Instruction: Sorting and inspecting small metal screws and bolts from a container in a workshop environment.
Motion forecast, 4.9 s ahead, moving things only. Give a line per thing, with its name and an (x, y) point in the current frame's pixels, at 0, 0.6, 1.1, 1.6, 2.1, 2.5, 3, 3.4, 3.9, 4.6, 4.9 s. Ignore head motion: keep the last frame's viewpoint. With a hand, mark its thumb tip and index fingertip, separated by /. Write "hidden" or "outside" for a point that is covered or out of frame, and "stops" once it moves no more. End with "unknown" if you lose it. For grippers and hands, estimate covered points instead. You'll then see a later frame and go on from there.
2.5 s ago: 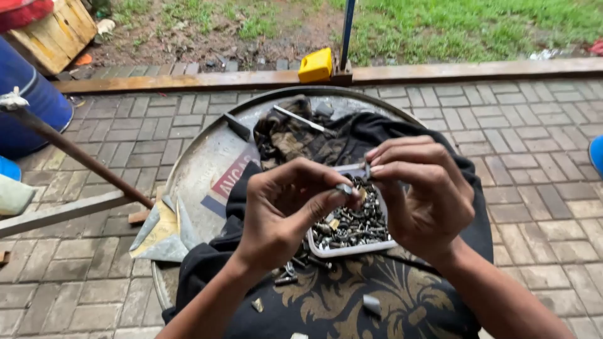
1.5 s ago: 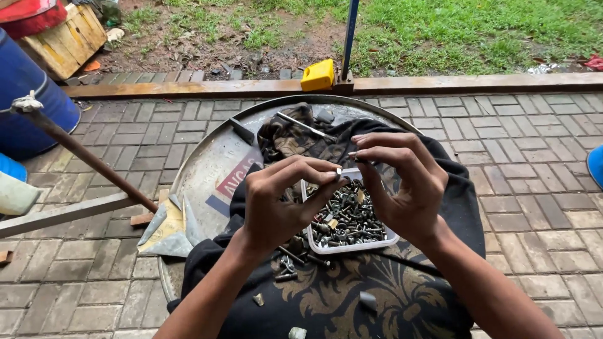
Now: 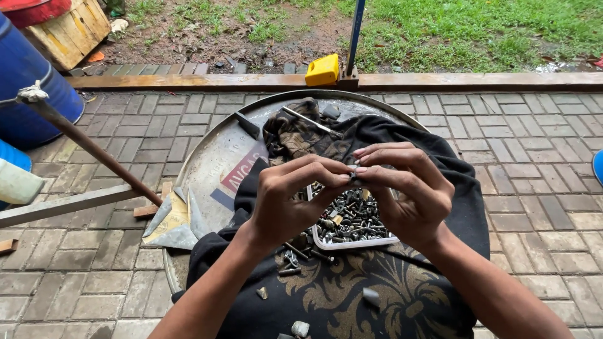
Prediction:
small silver metal nut: (352, 175) (351, 181) (353, 185) (351, 184) (351, 184) (352, 185) (352, 185) (351, 187) (352, 188) stops
small gray sandpaper scrap: (356, 171) (356, 175) (358, 181) (357, 181) (357, 182) (356, 182) (357, 182) (355, 183) (356, 185) (358, 184) (364, 185)
right hand: (364, 178)/(360, 174) (364, 186)/(356, 183) (364, 185)/(360, 183) (369, 183)/(359, 181) (367, 180)/(361, 179) (364, 187)/(356, 184) (372, 179)/(361, 179) (360, 194)/(356, 191) (369, 187)/(360, 184) (368, 185)/(362, 183) (371, 195)/(367, 189)

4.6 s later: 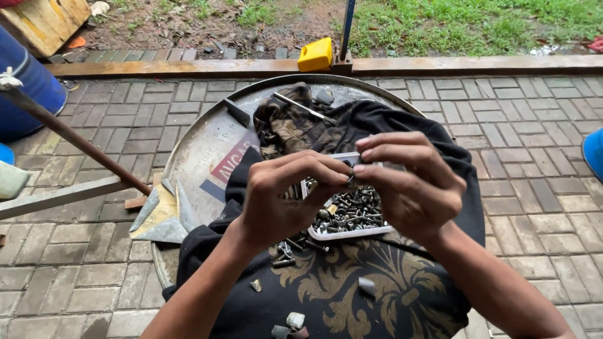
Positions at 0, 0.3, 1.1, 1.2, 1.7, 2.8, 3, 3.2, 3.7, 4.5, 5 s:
right hand: (365, 174)/(359, 171) (368, 184)/(363, 178) (362, 182)/(357, 181) (363, 180)/(357, 178) (364, 193)/(350, 190) (362, 185)/(355, 180) (366, 181)/(355, 178) (371, 175)/(359, 174) (361, 188)/(350, 186) (369, 174)/(358, 174) (365, 180)/(352, 182)

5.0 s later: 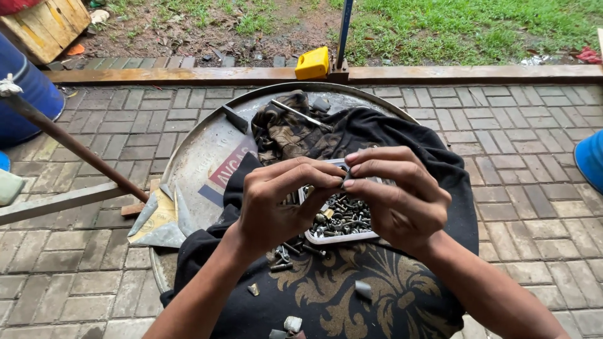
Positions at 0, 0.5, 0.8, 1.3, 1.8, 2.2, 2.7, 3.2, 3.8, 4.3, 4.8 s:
right hand: (359, 184)/(346, 186) (365, 181)/(349, 183) (364, 172)/(354, 176) (358, 177)/(349, 180) (359, 186)/(348, 185) (367, 179)/(360, 177) (367, 182)/(353, 183) stops

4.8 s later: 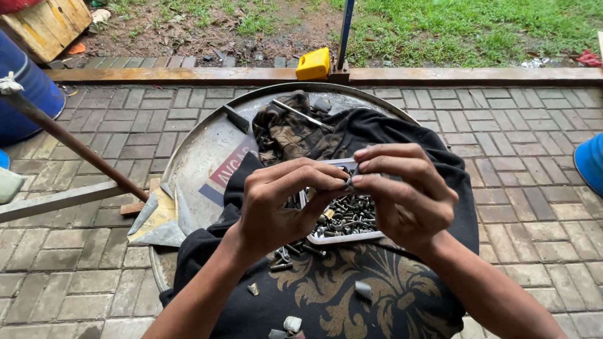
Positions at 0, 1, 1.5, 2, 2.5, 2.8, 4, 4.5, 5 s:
right hand: (371, 180)/(357, 183) (369, 186)/(354, 189) (372, 177)/(356, 180) (364, 185)/(352, 186) (369, 188)/(353, 188) (367, 186)/(355, 185) (365, 185)/(353, 187) (369, 193)/(350, 194) (366, 194)/(357, 192)

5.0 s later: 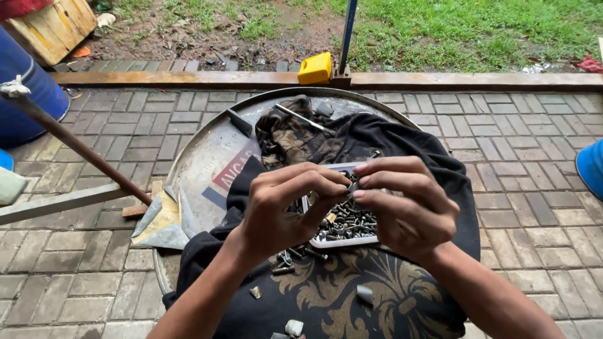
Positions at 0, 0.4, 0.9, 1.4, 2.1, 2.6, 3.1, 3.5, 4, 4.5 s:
small gray sandpaper scrap: (355, 187) (353, 187) (352, 189) (353, 186) (352, 186) (353, 184) (354, 185) (355, 187) (369, 184) (352, 191)
right hand: (368, 198)/(359, 196) (367, 195)/(353, 194) (370, 200)/(351, 203) (364, 196)/(351, 196) (368, 195)/(354, 194) (370, 189)/(357, 187) (372, 187)/(357, 189) (370, 187)/(358, 187) (386, 192)/(370, 186) (368, 205)/(348, 202)

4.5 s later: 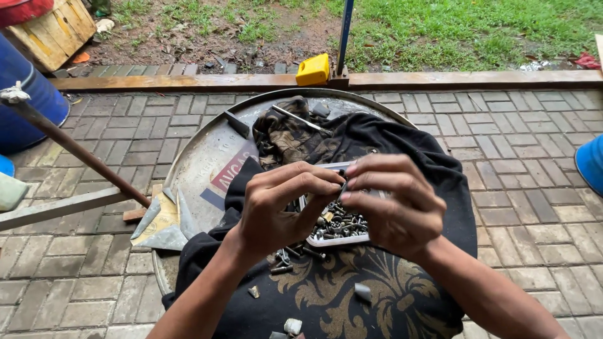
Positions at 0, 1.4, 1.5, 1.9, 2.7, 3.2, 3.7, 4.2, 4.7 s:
small silver metal nut: (343, 187) (343, 188) (344, 188) (344, 189) (344, 189) (342, 192) (340, 185) (328, 171) (329, 173)
small gray sandpaper scrap: (346, 187) (345, 191) (348, 183) (348, 186) (348, 187) (357, 167) (366, 149) (361, 151) (358, 168)
left hand: (338, 193)/(336, 194) (338, 193)/(338, 194) (341, 195)/(336, 196) (340, 195)/(338, 197) (341, 197)/(337, 198) (340, 197)/(338, 199) (339, 194)/(333, 191) (331, 182)/(329, 169) (321, 178)/(332, 178)
right hand: (361, 201)/(342, 199) (364, 204)/(343, 204) (366, 186)/(351, 186) (365, 196)/(348, 195) (362, 200)/(344, 200) (361, 213)/(339, 213) (386, 145)/(378, 144) (369, 157)/(377, 145) (365, 177)/(369, 170)

